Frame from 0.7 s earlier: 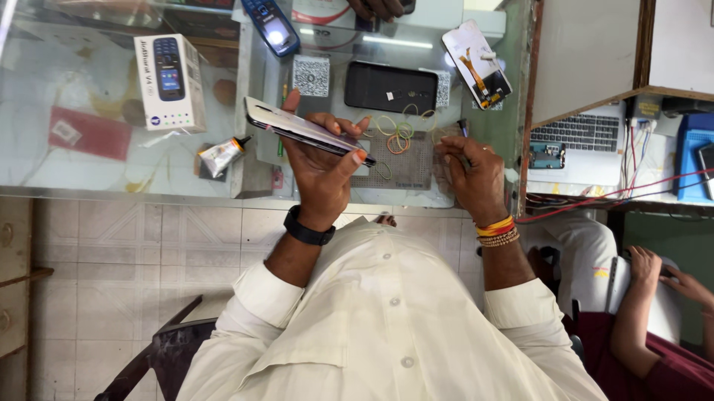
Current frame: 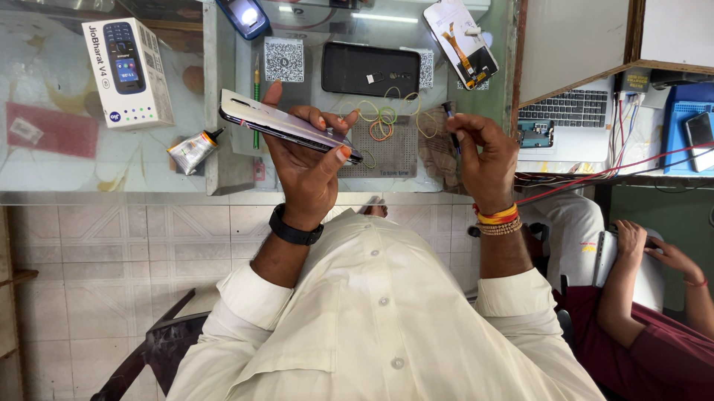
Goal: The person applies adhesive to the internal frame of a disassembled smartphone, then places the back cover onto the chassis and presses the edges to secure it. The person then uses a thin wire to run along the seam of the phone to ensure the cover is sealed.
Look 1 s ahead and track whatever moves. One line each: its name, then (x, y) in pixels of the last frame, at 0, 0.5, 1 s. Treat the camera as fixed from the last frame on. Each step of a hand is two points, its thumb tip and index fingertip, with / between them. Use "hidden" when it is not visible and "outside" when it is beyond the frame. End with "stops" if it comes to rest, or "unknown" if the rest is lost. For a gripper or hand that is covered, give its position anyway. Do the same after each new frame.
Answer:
left hand: (349, 148)/(277, 86) (354, 148)/(282, 85) (358, 159)/(289, 94)
right hand: (459, 130)/(458, 115) (466, 135)/(463, 116) (506, 134)/(502, 118)

